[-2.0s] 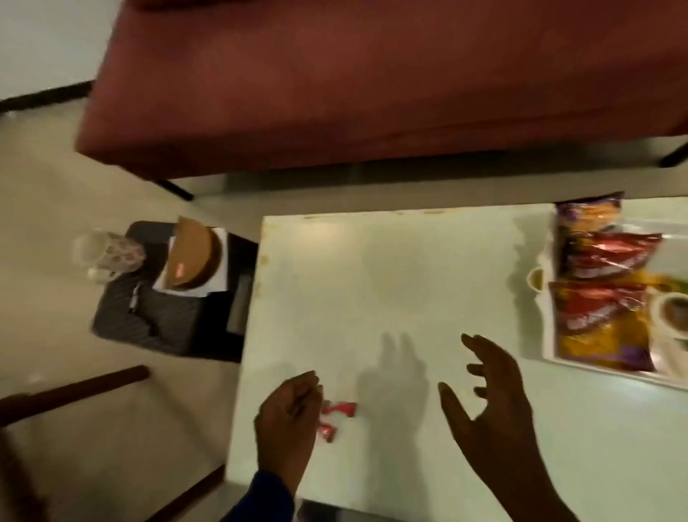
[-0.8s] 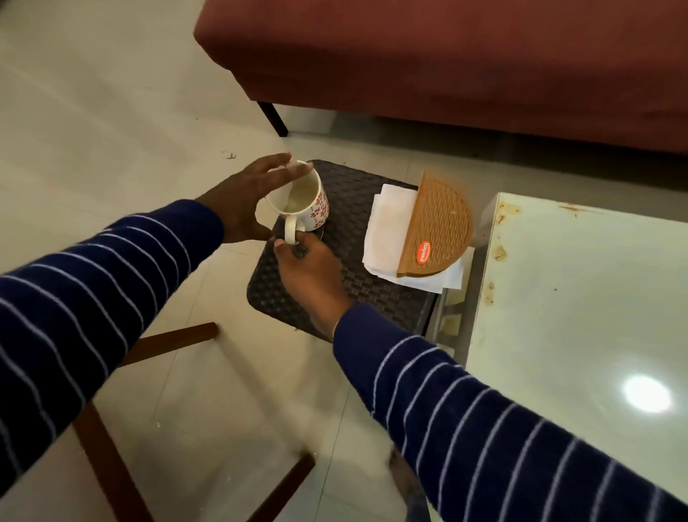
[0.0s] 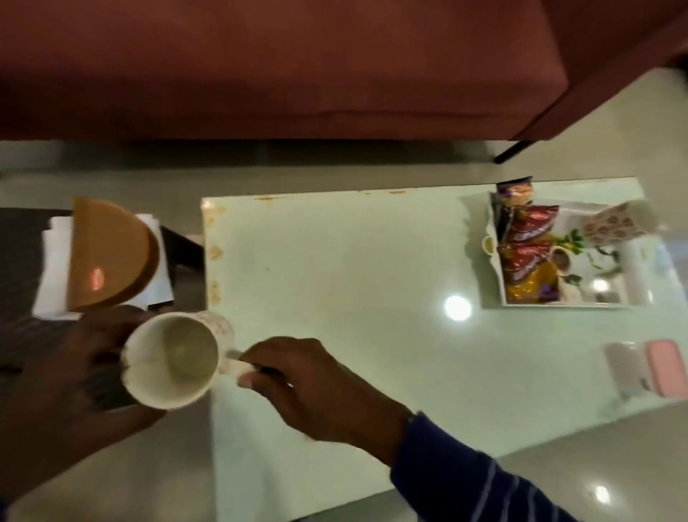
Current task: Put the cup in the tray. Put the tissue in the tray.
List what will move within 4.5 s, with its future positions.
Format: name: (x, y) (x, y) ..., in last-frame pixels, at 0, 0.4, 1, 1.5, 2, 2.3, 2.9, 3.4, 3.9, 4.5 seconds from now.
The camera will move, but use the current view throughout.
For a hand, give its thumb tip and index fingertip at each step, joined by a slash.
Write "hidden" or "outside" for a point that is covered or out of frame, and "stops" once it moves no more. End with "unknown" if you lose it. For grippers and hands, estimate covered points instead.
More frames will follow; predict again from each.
white mug with red floral pattern: (178, 358) (510, 328) (660, 282) (627, 272) (621, 274) stops
brown semicircular napkin holder: (111, 254) (111, 254) (111, 254) (111, 254) (111, 254) (111, 254) (111, 254) (98, 246) (36, 292) (435, 310)
right hand: (264, 371)/(261, 370) (573, 343)/(555, 331) outside (670, 277)/(659, 269) outside (618, 301)/(620, 288) (238, 329)/(229, 322) (111, 256)/(132, 254) (59, 295)/(74, 282) (475, 335)/(478, 284)

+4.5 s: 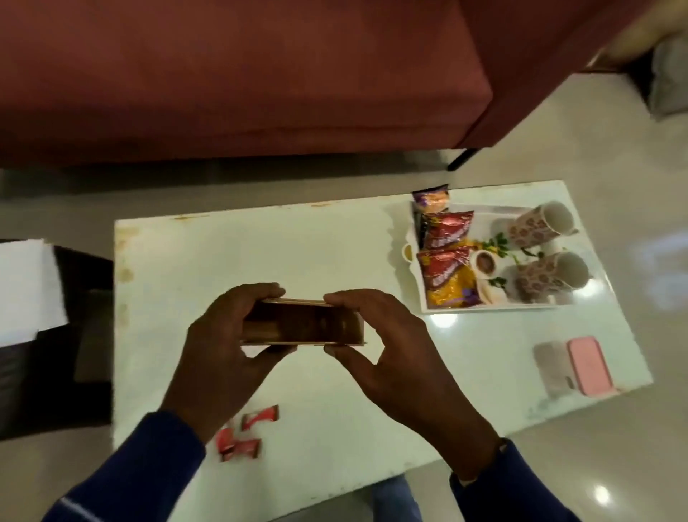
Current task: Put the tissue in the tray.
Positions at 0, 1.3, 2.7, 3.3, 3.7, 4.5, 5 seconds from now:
brown semicircular napkin holder: (302, 323) (519, 249) hidden hidden hidden (544, 243) (544, 243)
stack of white tissues: (28, 291) (28, 291) (28, 291) (47, 292) outside hidden hidden
left hand: (293, 353)/(282, 294) (525, 258)/(515, 259) outside outside outside unknown
right hand: (330, 346)/(329, 295) (512, 252)/(528, 247) (45, 301)/(65, 280) (14, 305)/(46, 284) outside unknown

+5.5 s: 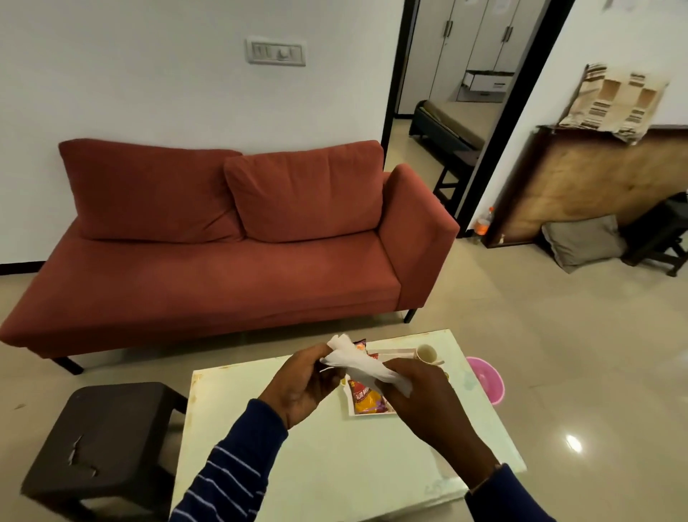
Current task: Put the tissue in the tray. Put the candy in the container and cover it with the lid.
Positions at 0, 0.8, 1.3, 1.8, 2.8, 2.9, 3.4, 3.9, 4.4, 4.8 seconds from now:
white mug with red floral pattern: (436, 382) (436, 382) (436, 382) (436, 382) (436, 382) (432, 383) (414, 391) (393, 417) stops
brown semicircular napkin holder: (403, 368) (403, 368) (403, 368) (403, 368) (403, 368) (399, 370) (378, 380) (354, 408) stops
stack of white tissues: (363, 364) (445, 380) (411, 370) (399, 375) (402, 384) (403, 383) (383, 393) (360, 422) stops
white printed serving tray: (391, 379) (391, 379) (391, 379) (391, 379) (391, 379) (394, 386) (374, 398) (351, 425) stops
left hand: (337, 347)/(347, 347) (439, 366)/(435, 358) (397, 398)/(393, 396) (365, 403)/(364, 400) (341, 377)/(332, 379) (343, 378)/(339, 379) (320, 394)/(320, 401) (296, 430)/(296, 435) (298, 423)/(297, 427) (297, 425)/(295, 429)
right hand: (382, 381)/(380, 368) (473, 386)/(468, 380) (424, 374)/(424, 378) (405, 371)/(406, 373) (447, 374)/(444, 371) (444, 375)/(440, 373) (424, 381)/(419, 381) (404, 400)/(400, 399) (407, 401)/(404, 399) (406, 399)/(400, 394)

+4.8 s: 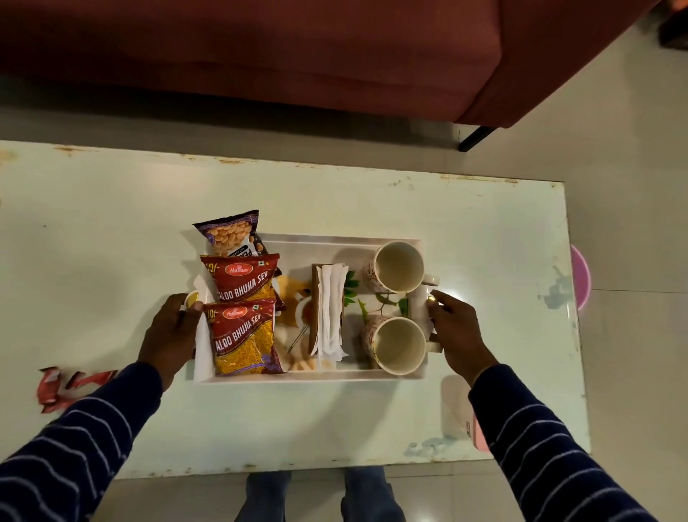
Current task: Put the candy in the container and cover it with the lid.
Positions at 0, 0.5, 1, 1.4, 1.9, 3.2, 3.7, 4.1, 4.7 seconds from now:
brown semicircular napkin holder: (316, 310) (317, 309) (316, 309) (317, 306) (316, 314) (331, 309) stops
clear plastic container: (470, 426) (470, 426) (470, 426) (470, 426) (470, 426) (470, 426) (471, 426) (454, 431) (380, 458)
pink container lid: (479, 434) (479, 434) (479, 434) (479, 434) (479, 434) (479, 434) (490, 421) (545, 425) (514, 391)
left hand: (198, 300)/(200, 301) (199, 299)/(199, 298) (194, 311)/(192, 299) (197, 316)/(195, 299) (196, 324)/(195, 310) (469, 487)/(448, 416) (510, 490)/(487, 389) (500, 489)/(467, 395) (423, 515)/(390, 425)
right hand: (430, 301)/(421, 292) (432, 298)/(425, 289) (431, 297)/(429, 287) (429, 289)/(430, 281) (429, 303)/(429, 294) (464, 416)/(522, 384) (476, 436)/(513, 389) (563, 420)/(551, 389) (536, 402)/(551, 382)

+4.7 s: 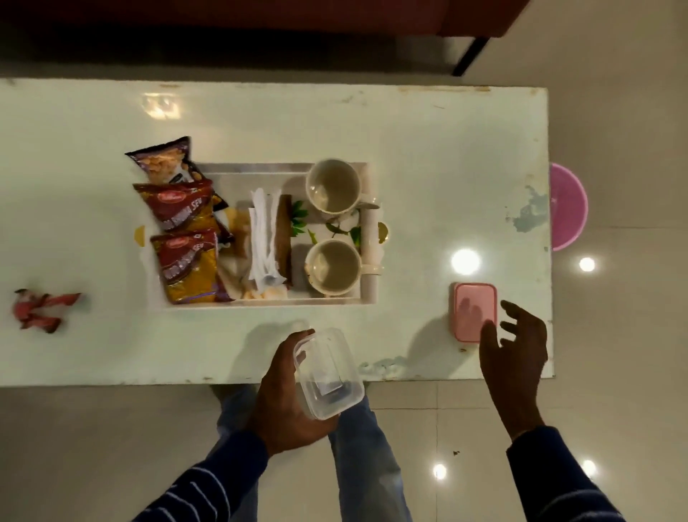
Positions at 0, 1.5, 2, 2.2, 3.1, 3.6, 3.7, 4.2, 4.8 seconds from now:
clear plastic container: (328, 373) outside outside outside (1, 379) (35, 376) (58, 375) (262, 360) (388, 355)
pink container lid: (473, 312) (473, 312) (473, 312) (473, 312) (473, 312) (473, 312) (473, 312) (478, 309) (484, 325)
red wrapped candy: (60, 299) outside outside outside outside (34, 364) (57, 364) (261, 345) (384, 342)
red wrapped candy: (41, 322) hidden (31, 324) outside (1, 380) (31, 376) (56, 375) (258, 360) (385, 356)
red wrapped candy: (24, 306) (24, 306) (24, 306) (24, 306) outside (55, 379) (77, 379) (270, 370) (391, 367)
left hand: (351, 415)/(322, 335) (19, 397)/outside (4, 411)/outside (13, 406)/outside (25, 395)/outside (49, 409)/(20, 350) (78, 413)/(52, 350) (275, 406)/(248, 317) (399, 394)/(375, 312)
right hand: (487, 323)/(505, 302) outside (26, 332)/(45, 316) (1, 325)/(12, 319) outside (209, 355)/(199, 349) (287, 347)/(283, 342) (435, 320)/(491, 305) (486, 330)/(500, 301)

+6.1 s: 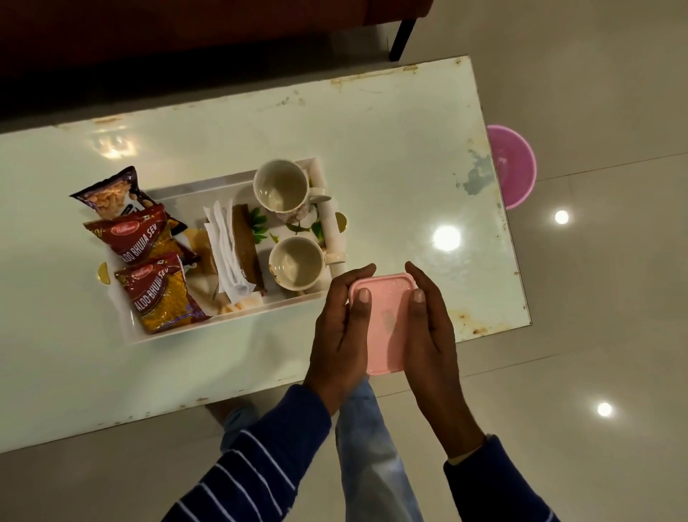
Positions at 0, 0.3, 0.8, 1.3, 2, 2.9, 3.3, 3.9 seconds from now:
right hand: (417, 297)/(406, 278) (442, 283)/(411, 262) unknown

